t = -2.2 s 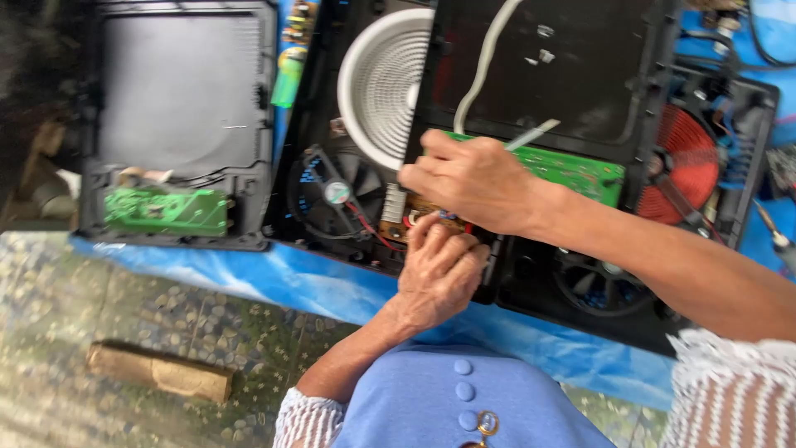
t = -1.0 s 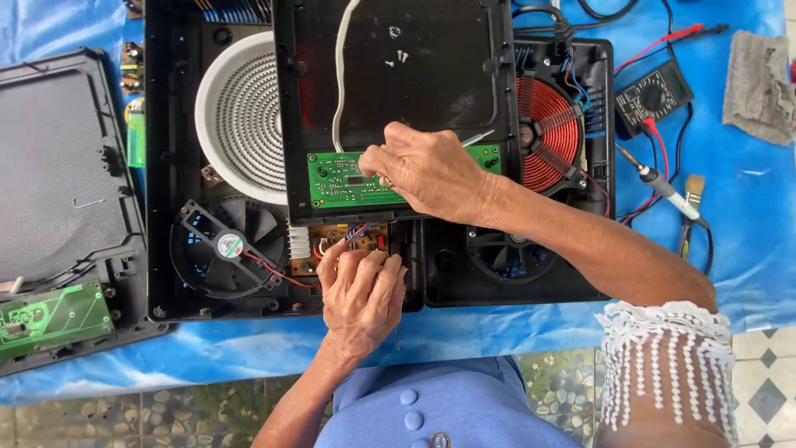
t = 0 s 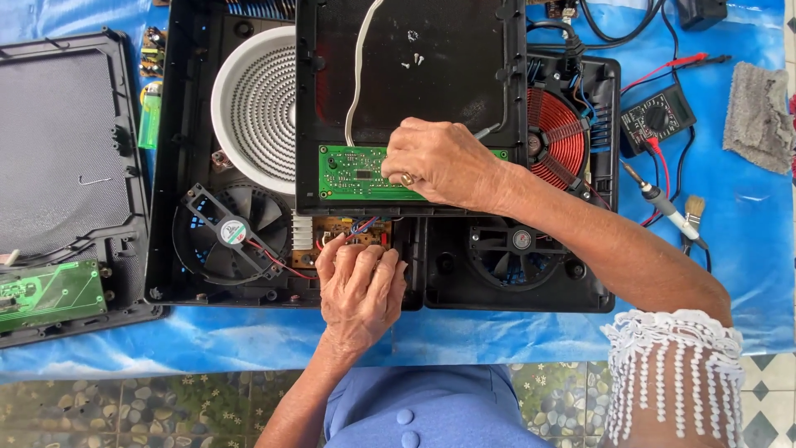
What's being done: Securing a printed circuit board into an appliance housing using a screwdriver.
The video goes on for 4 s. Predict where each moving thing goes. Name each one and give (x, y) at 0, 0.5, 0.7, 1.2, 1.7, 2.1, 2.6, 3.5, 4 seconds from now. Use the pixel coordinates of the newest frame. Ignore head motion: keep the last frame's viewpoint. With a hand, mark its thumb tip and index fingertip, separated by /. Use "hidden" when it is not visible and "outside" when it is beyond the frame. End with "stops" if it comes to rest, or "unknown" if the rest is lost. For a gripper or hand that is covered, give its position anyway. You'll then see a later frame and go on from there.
clear-handled screwdriver with brass cap: (455, 151) (450, 149) (455, 147) (458, 150) (454, 143) (456, 136) (480, 54) (527, 140) (511, 135)
right hand: (384, 171)/(404, 174) (381, 177)/(403, 181) (385, 169)/(406, 176) (387, 175)/(397, 171) (385, 172)/(402, 172) (378, 171)/(398, 168) (409, 67)/(416, 58) (455, 180)/(465, 184) (453, 171)/(464, 168)

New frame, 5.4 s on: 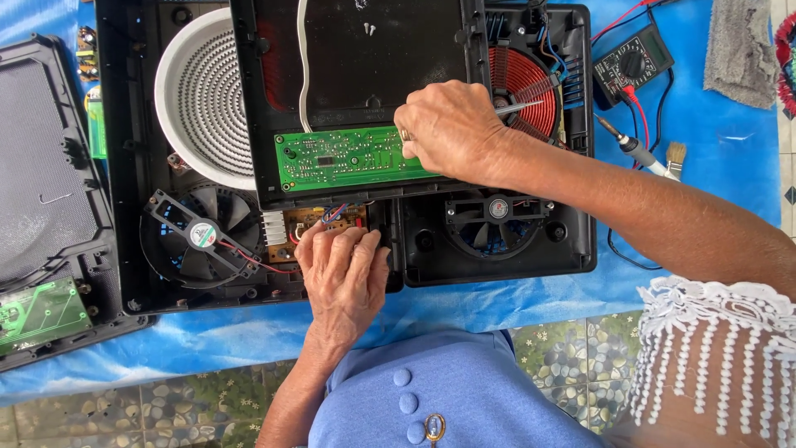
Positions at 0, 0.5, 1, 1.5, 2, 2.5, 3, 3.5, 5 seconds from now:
clear-handled screwdriver with brass cap: (479, 117) (443, 122) (391, 149) (372, 147) (378, 130) (377, 120) (374, 127) (372, 121) (338, 148)
left hand: (381, 244)/(378, 233) (432, 217)/(409, 173) (388, 218)/(357, 183) (391, 213)/(363, 178) (386, 211)/(364, 179) (385, 212)/(363, 179) (384, 212)/(364, 179) (384, 212)/(364, 179) (361, 146)/(349, 147)
right hand: (405, 151)/(417, 141) (429, 132)/(421, 130) (379, 167)/(376, 150) (358, 159)/(362, 144) (353, 141)/(361, 130) (347, 118)/(364, 112) (345, 129)/(362, 124) (341, 124)/(360, 117) (326, 143)/(340, 132)

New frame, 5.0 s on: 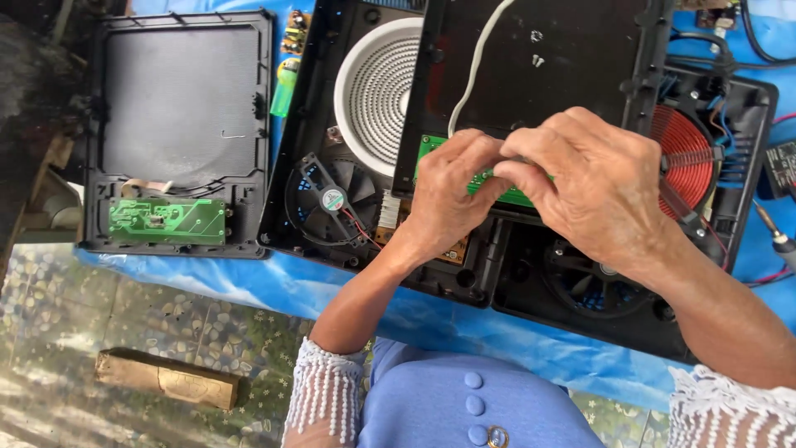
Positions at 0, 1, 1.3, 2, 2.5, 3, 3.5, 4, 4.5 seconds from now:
clear-handled screwdriver with brass cap: (498, 159) (487, 165) (490, 169) (504, 159) (617, 155) (612, 178) (610, 183) stops
left hand: (513, 164)/(504, 161) (501, 169)/(494, 163) (502, 176)/(508, 163) (504, 160)/(514, 149) (516, 177)/(525, 159) (525, 189)/(543, 182) (525, 189)/(541, 184) (523, 191)/(533, 190) (524, 192)/(532, 192)
right hand: (495, 152)/(512, 147) (479, 175)/(488, 149) (496, 171)/(484, 152) (503, 163)/(490, 143) (613, 162)/(607, 132) (610, 182)/(606, 160) (615, 195)/(616, 165) (609, 193)/(614, 167) (608, 192)/(610, 170)

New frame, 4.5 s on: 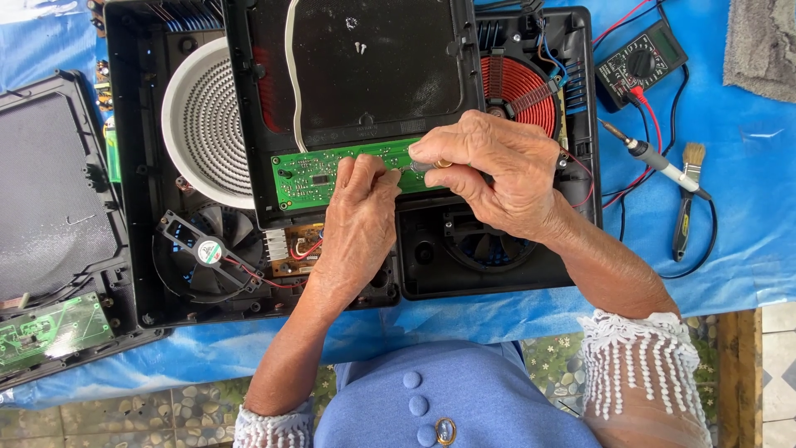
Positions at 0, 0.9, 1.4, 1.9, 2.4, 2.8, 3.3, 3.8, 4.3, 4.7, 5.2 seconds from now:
clear-handled screwdriver with brass cap: (423, 165) (421, 141) (412, 147) (410, 146) (404, 150) (411, 146) (409, 158) stops
left hand: (386, 183)/(393, 181) (377, 182)/(389, 185) (379, 179)/(388, 191) (390, 179)/(394, 171) (411, 159)/(401, 155) (405, 150)/(409, 153) (412, 155)/(420, 148) (421, 157)/(413, 157) (417, 164)/(417, 167) (418, 159)/(416, 164) (419, 165)/(414, 173)
right hand: (424, 174)/(421, 149) (420, 136)/(408, 120) (385, 158)/(386, 127) (391, 141)/(389, 123) (404, 156)/(379, 124) (391, 158)/(410, 135) (379, 179)/(393, 150) (393, 170)/(396, 148) (388, 176)/(402, 152) (392, 183)/(399, 159) (379, 175)/(397, 155)

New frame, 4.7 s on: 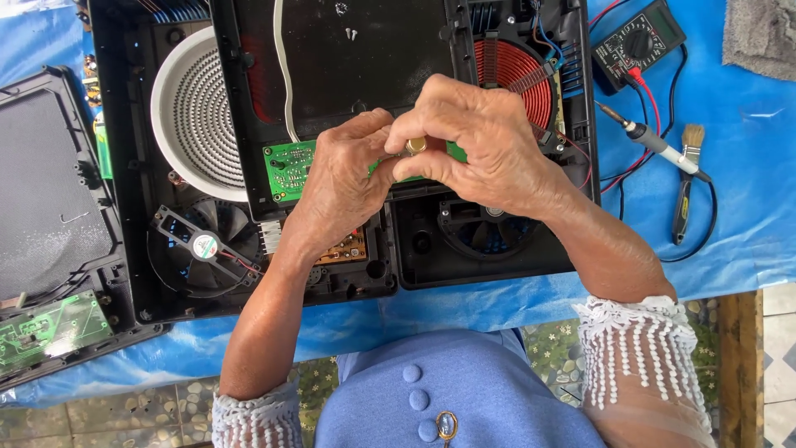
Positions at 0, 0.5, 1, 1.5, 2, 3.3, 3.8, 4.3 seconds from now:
clear-handled screwdriver with brass cap: (409, 147) (405, 144) (414, 137) (408, 142) (426, 146) (466, 98) (440, 38) (429, 21)
left hand: (413, 147)/(411, 152) (413, 152)/(409, 161) (412, 146)/(419, 144) (400, 152)/(402, 128) (417, 216)/(400, 176) (411, 204)/(398, 173) (431, 212)/(411, 154) (426, 212)/(410, 156)
right hand: (386, 171)/(392, 146) (372, 164)/(390, 142) (400, 150)/(390, 133) (391, 148)/(384, 137) (415, 150)/(415, 139) (455, 113)/(453, 77) (377, 34)/(380, 30) (346, 19)/(355, 21)

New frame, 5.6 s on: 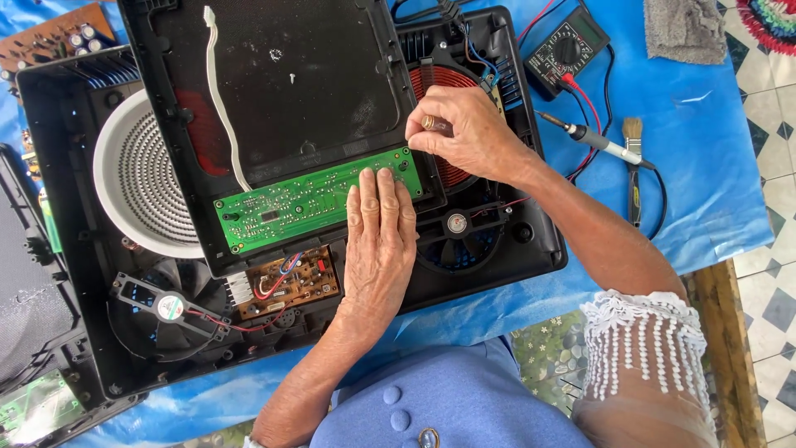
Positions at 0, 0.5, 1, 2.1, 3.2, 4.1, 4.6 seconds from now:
clear-handled screwdriver with brass cap: (443, 128) (442, 137) (438, 145) (471, 123) (475, 120) (470, 123) (466, 140)

